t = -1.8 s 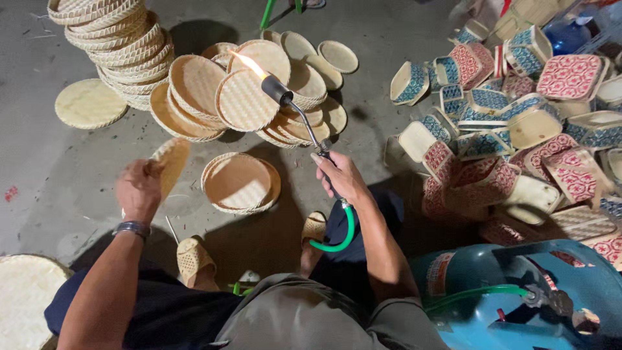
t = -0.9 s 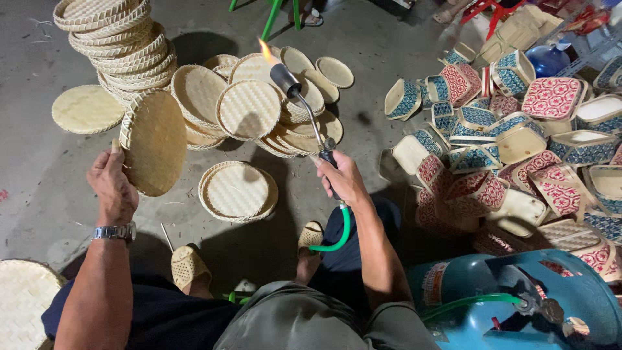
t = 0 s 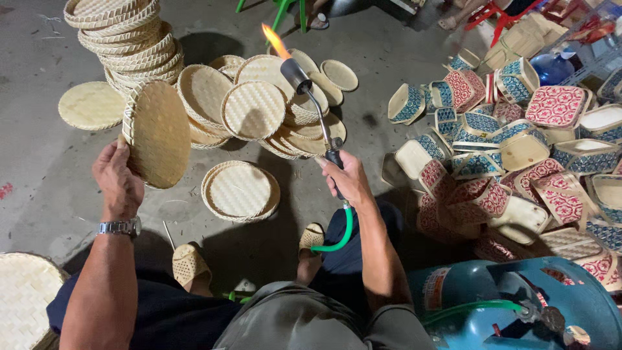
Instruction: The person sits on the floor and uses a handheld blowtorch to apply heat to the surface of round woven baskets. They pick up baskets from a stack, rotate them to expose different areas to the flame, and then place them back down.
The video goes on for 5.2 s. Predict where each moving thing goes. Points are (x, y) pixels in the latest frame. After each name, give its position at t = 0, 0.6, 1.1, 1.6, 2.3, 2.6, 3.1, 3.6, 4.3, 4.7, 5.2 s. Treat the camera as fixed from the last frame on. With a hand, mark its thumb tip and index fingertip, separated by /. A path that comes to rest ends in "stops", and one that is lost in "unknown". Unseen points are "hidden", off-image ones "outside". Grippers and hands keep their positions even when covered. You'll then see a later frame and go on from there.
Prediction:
gas blowtorch with green hose: (322, 122) (255, 154) (238, 136) (254, 120) (266, 134) (258, 129) (234, 139) (250, 152) (231, 176) (232, 160) (222, 135)
round woven bamboo basket: (156, 134) (157, 129) (158, 137) (146, 130) (140, 122) (142, 123) (137, 123) (118, 117) (76, 107) (93, 115) (137, 137)
left hand: (123, 146)/(129, 139) (124, 145)/(129, 139) (123, 136)/(136, 142) (101, 133)/(112, 138) (57, 138)/(76, 133) (58, 136)/(76, 133) (54, 141)/(69, 140) (35, 147)/(46, 150) outside/(13, 133) (9, 151)/(26, 137) (56, 145)/(73, 145)
right hand: (323, 161)/(324, 166) (282, 187)/(297, 191) (266, 170)/(281, 175) (278, 149)/(291, 154) (289, 172)/(301, 180) (282, 169)/(287, 174) (265, 175)/(275, 181) (280, 186)/(288, 191) (262, 208)/(276, 214) (261, 196)/(268, 202) (256, 174)/(266, 180)

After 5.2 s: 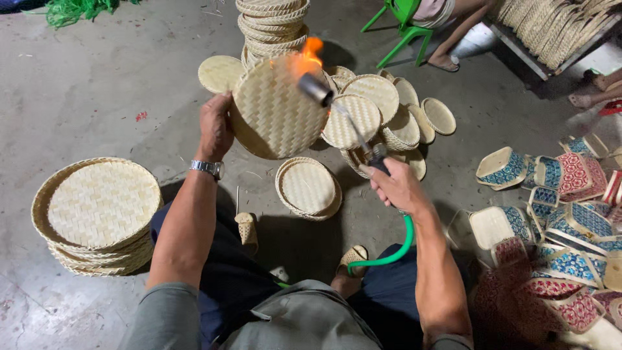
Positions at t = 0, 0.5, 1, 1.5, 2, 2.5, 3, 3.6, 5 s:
gas blowtorch with green hose: (353, 126) (325, 138) (320, 159) (351, 149) (320, 142) (363, 130) (362, 162) (320, 172) (361, 135)
round woven bamboo basket: (279, 107) (278, 104) (241, 86) (251, 82) (276, 113) (280, 121) (272, 94) (258, 109) (289, 100)
left hand: (228, 93)/(237, 97) (243, 102)/(251, 98) (202, 93)/(209, 82) (195, 86)/(207, 76) (237, 102)/(247, 95) (245, 108)/(256, 106) (211, 92)/(224, 91) (213, 96)/(239, 100) (268, 152)/(264, 152)
right hand: (368, 169)/(372, 179) (343, 177)/(356, 190) (341, 192)/(354, 203) (367, 184)/(372, 193) (349, 183)/(357, 191) (375, 166)/(381, 178) (378, 196)/(384, 206) (344, 204)/(354, 213) (374, 177)/(377, 186)

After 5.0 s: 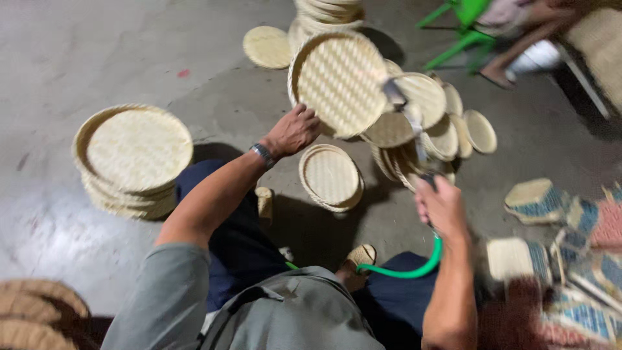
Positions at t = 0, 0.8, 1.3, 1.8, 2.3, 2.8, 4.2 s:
gas blowtorch with green hose: (416, 136) (402, 123) (402, 126) (403, 125) (447, 116) (478, 129) (454, 153)
round woven bamboo basket: (338, 85) (134, 118) (141, 141) (140, 138) (127, 146) stops
round woven bamboo basket: (329, 175) (329, 175) (329, 175) (329, 175) (329, 175) (336, 167) (345, 137)
left hand: (314, 134)/(310, 133) (150, 172)/(151, 167) (143, 178)/(135, 172) (139, 173)/(132, 164) (240, 98)/(233, 80) (340, 148)/(324, 131) (341, 139)/(337, 135)
right hand: (419, 181)/(419, 191) (401, 161)/(405, 171) (401, 166)/(404, 176) (402, 168)/(404, 176) (438, 160)/(438, 168) (463, 163)/(462, 167) (450, 185)/(450, 197)

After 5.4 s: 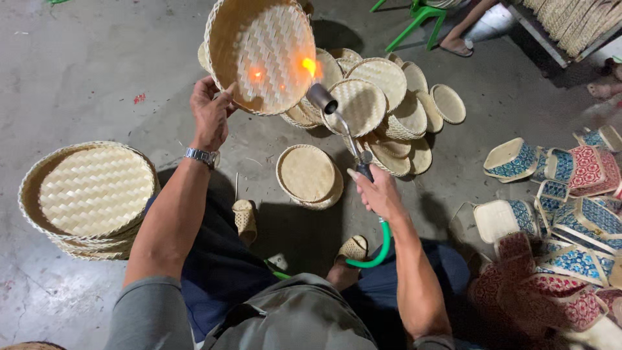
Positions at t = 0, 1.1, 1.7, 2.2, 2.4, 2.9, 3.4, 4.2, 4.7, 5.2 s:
gas blowtorch with green hose: (348, 136) (364, 116) (360, 106) (356, 116) (343, 104) (329, 128) (395, 108) (406, 82) (398, 97) (301, 136)
round woven bamboo basket: (260, 53) (276, 72) (282, 88) (279, 91) (283, 101) (285, 80) (298, 76) (336, 131) (242, 51) (258, 59)
left hand: (231, 87)/(221, 78) (240, 82)/(238, 73) (247, 87)/(248, 80) (242, 84)/(244, 77) (248, 87)/(250, 80) (240, 82)/(240, 70) (253, 97)/(254, 87) (300, 126)/(281, 77) (217, 77)/(211, 68) (206, 73)/(208, 70)
right hand: (352, 173)/(359, 182) (368, 150)/(372, 159) (363, 142)/(368, 151) (361, 147)/(367, 157) (350, 141)/(357, 150) (340, 164)/(348, 174) (370, 145)/(375, 151) (379, 140)/(391, 135) (382, 140)/(384, 142) (322, 168)/(326, 176)

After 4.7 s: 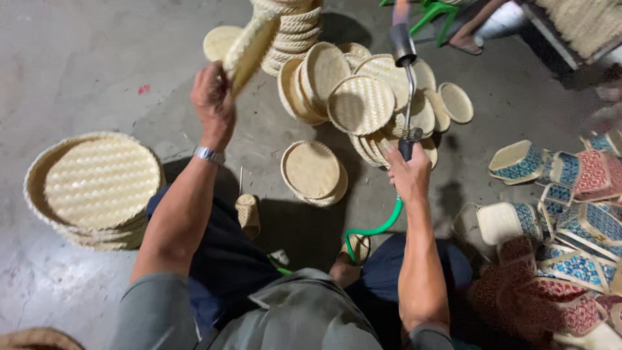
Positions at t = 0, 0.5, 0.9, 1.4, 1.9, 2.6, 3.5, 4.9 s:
gas blowtorch with green hose: (409, 102) (309, 139) (340, 133) (345, 124) (336, 147) (375, 104) (373, 97) (398, 140)
round woven bamboo basket: (251, 49) (266, 56) (247, 46) (257, 49) (261, 47) (270, 58) (288, 84) (280, 98)
left hand: (224, 75)/(218, 66) (213, 71)/(216, 67) (196, 66)/(196, 60) (206, 71)/(207, 64) (209, 69)/(209, 61) (216, 71)/(217, 65) (237, 76)/(241, 74) (247, 102)/(247, 91)
right hand: (391, 146)/(392, 148) (329, 172)/(333, 180) (346, 172)/(349, 182) (356, 162)/(362, 172) (351, 180)/(360, 192) (386, 143)/(388, 157) (374, 136)/(378, 150) (393, 176)/(390, 182)

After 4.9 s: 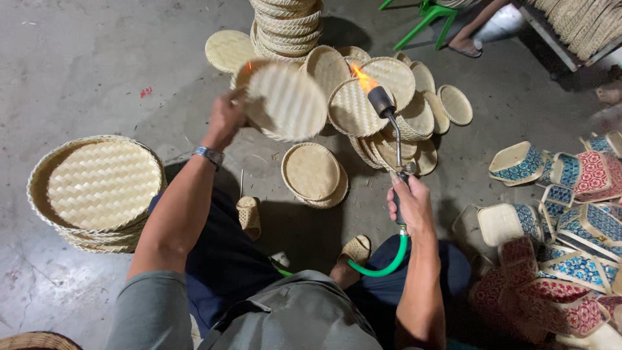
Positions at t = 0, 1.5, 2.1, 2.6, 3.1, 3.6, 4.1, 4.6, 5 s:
gas blowtorch with green hose: (398, 141) (347, 137) (343, 131) (315, 151) (321, 158) (349, 145) (371, 139) stops
round woven bamboo basket: (280, 100) (287, 104) (294, 95) (273, 72) (251, 57) (249, 52) (261, 61) (269, 81) (273, 101)
left hand: (248, 105)/(247, 94) (250, 89)/(255, 99) (254, 96)/(258, 96) (230, 83)/(236, 84) (197, 80)/(210, 66) (192, 75)/(203, 56) (197, 69)/(210, 57) (208, 74)/(217, 67) (223, 71)/(227, 82)
right hand: (393, 177)/(390, 183) (353, 175)/(356, 188) (350, 172)/(352, 185) (334, 189)/(338, 201) (339, 192)/(342, 204) (358, 189)/(360, 201) (382, 182)/(381, 193) (393, 173)/(387, 181) (390, 175)/(387, 182)

